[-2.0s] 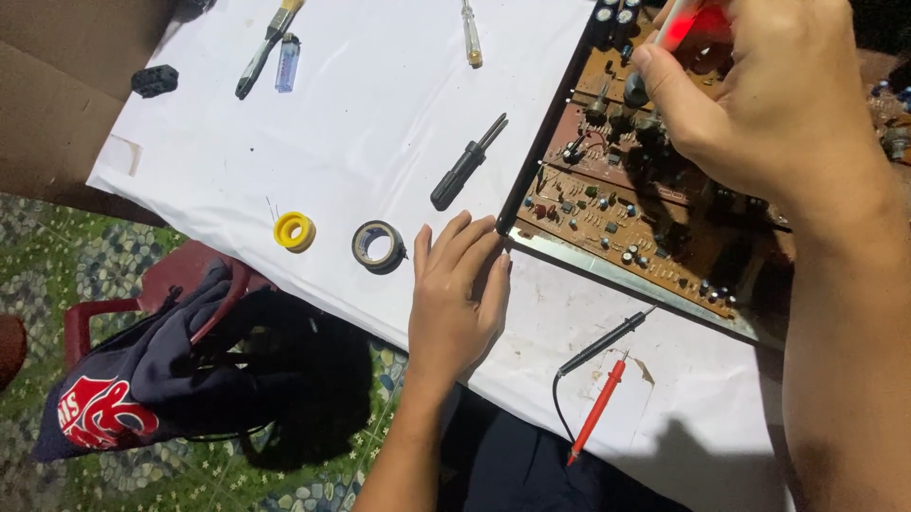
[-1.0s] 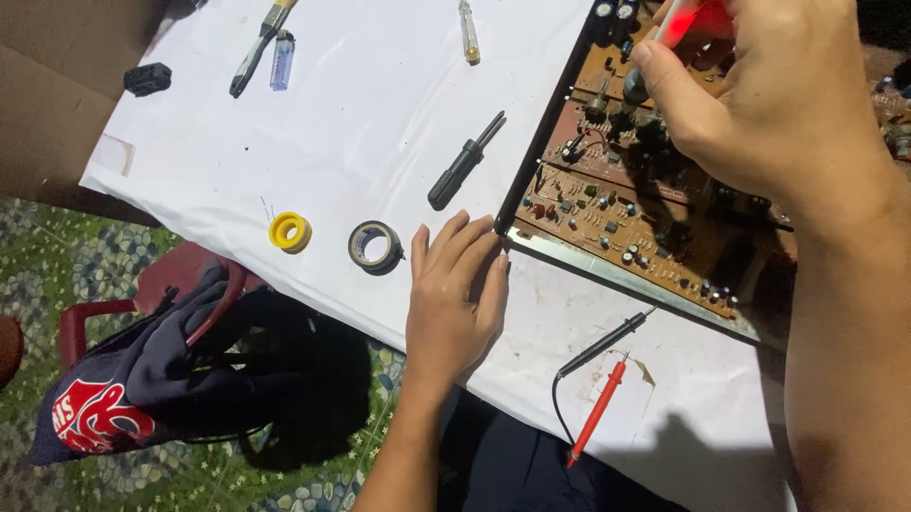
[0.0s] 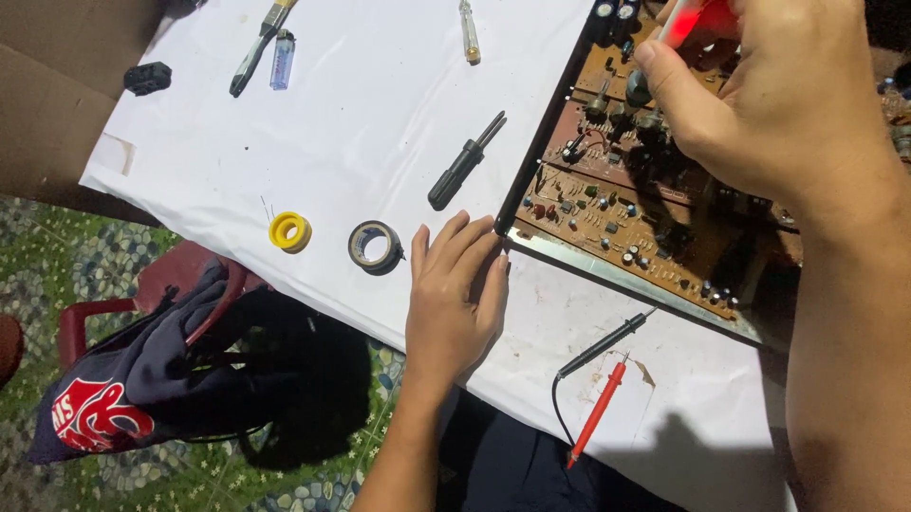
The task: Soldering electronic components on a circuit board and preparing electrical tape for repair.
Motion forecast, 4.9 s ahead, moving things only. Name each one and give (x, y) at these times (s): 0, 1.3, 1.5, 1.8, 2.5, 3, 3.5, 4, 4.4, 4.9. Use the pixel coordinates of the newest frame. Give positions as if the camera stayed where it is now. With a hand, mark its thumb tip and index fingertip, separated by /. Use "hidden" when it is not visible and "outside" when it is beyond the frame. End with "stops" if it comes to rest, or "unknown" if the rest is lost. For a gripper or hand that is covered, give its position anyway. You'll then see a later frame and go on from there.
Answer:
white soldering iron with red light: (673, 28) (660, 45) (633, 70) (616, 80) (669, 46) (685, 40) (695, 34) (665, 53) (679, 45) (635, 74)
left hand: (502, 261)/(502, 242) (504, 264)/(498, 228) (505, 264)/(496, 226) (504, 265)/(495, 227) (498, 254)/(490, 209) (488, 236)/(529, 181) (524, 171)/(515, 150) (498, 197)/(530, 174) (487, 213)/(558, 183) (495, 205)/(539, 200)
right hand: (653, 44)/(700, 32) (626, 66)/(651, 54) (602, 95)/(627, 78) (586, 108)/(612, 90) (618, 80)/(647, 58) (641, 60)/(661, 38) (653, 53)/(672, 27) (622, 77)/(645, 59) (633, 69)/(650, 44) (595, 103)/(620, 78)

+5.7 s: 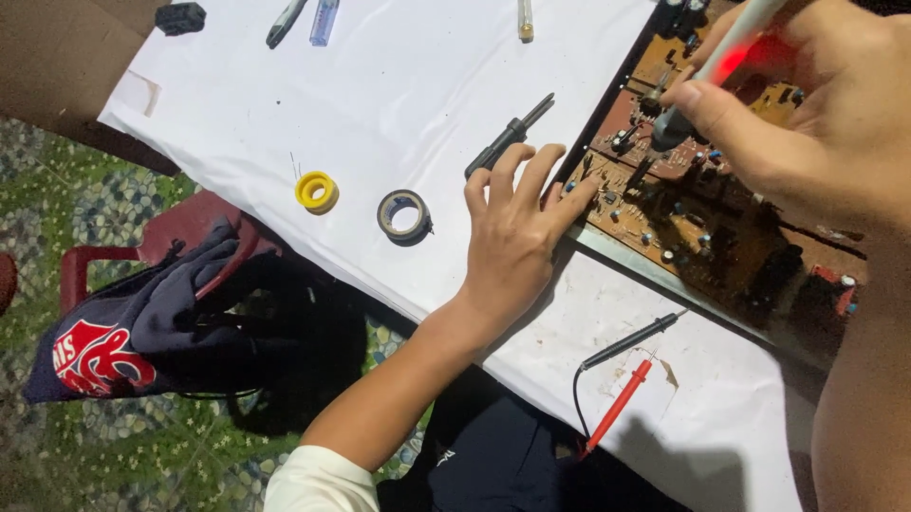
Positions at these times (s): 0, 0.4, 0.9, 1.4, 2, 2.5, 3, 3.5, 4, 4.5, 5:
white soldering iron with red light: (723, 60) (690, 71) (705, 69) (703, 69) (704, 71) (697, 82) (717, 78) (697, 83) (695, 77) (694, 72) (699, 70)
left hand: (550, 183)/(590, 179) (545, 184)/(597, 171) (526, 202)/(592, 179) (535, 195)/(589, 182) (523, 204)/(588, 182) (539, 199)/(589, 178) (546, 203)/(587, 181) (541, 202)/(586, 181) (534, 209)/(585, 182) (541, 203)/(584, 185) (543, 205)/(588, 183)
right hand: (675, 83)/(704, 67) (653, 104)/(689, 77) (667, 91)/(694, 70) (665, 91)/(692, 69) (661, 92)/(690, 75) (656, 106)/(680, 88) (672, 103)/(687, 87) (654, 109)/(675, 88) (653, 105)/(682, 82) stops

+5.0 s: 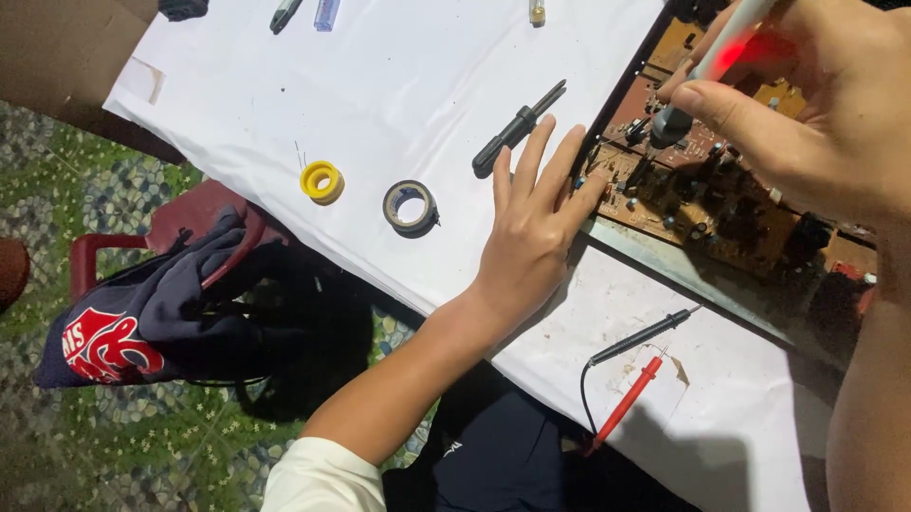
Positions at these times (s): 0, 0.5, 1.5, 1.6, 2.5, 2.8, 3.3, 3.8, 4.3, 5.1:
white soldering iron with red light: (720, 55) (746, 54) (725, 59) (725, 58) (735, 60) (730, 60) stops
right hand: (672, 87)/(708, 65) (699, 82)/(721, 54) (675, 93)/(705, 60) (675, 93)/(707, 54) (688, 89)/(711, 58) (685, 90)/(716, 53) (682, 92)/(707, 60) (685, 93)/(704, 60) (683, 92)/(697, 64) (682, 82)/(691, 74)

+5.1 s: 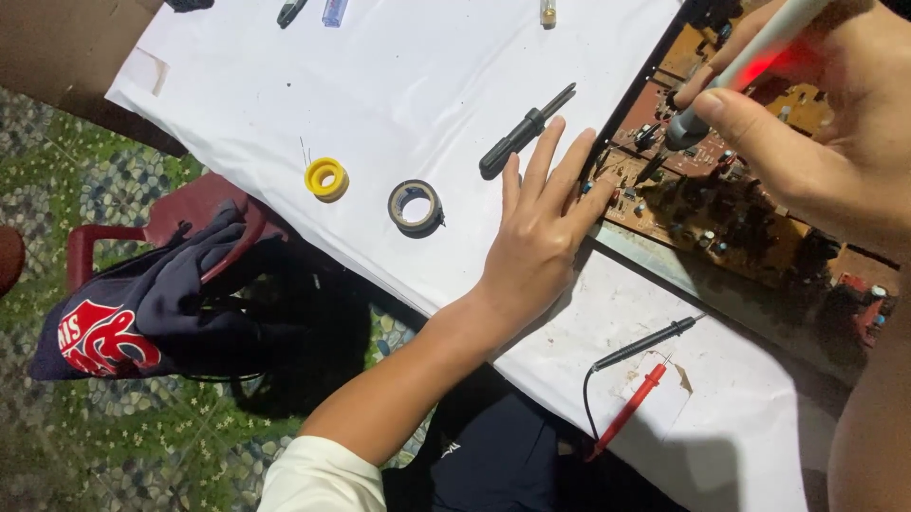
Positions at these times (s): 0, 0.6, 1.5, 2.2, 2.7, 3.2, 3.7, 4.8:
white soldering iron with red light: (744, 67) (720, 83) (680, 112) (696, 102) (691, 104) (689, 104) (688, 106) (691, 119)
right hand: (698, 88)/(707, 79) (687, 102)/(709, 74) (658, 139)/(651, 109) (668, 124)/(690, 100) (666, 133)/(667, 105) (671, 130)/(664, 101) (669, 130)/(662, 106) (665, 147)/(662, 113)

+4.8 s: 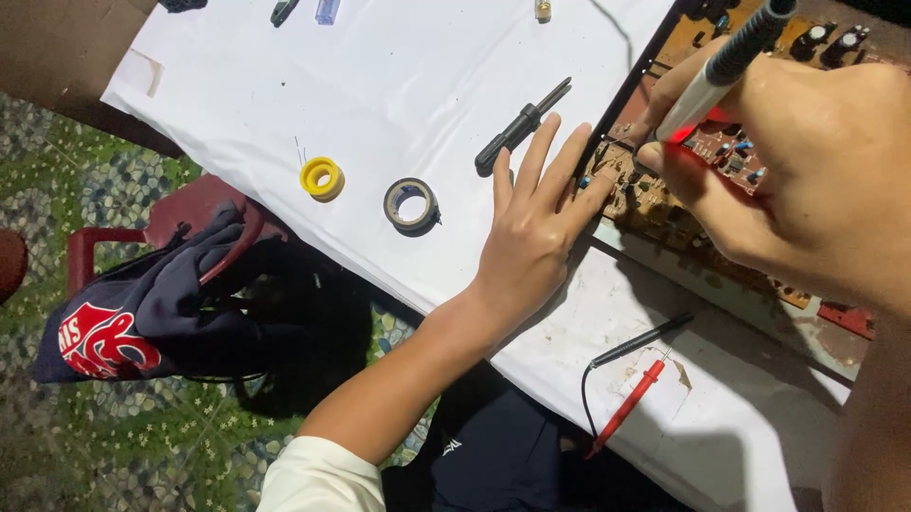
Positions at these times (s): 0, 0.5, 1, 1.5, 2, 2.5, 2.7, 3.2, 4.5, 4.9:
white soldering iron with red light: (685, 112) (684, 115) (707, 103) (696, 111) (697, 109) (702, 105) (701, 106) (704, 106) (683, 83) (693, 79)
right hand: (659, 142)/(655, 107) (653, 145)/(657, 115) (668, 126)/(685, 86) (673, 141)/(681, 111) (665, 129)/(686, 99) (669, 128)/(687, 97) (666, 129)/(687, 96) (666, 131)/(690, 100) (655, 114)/(666, 91) (659, 110)/(684, 82)

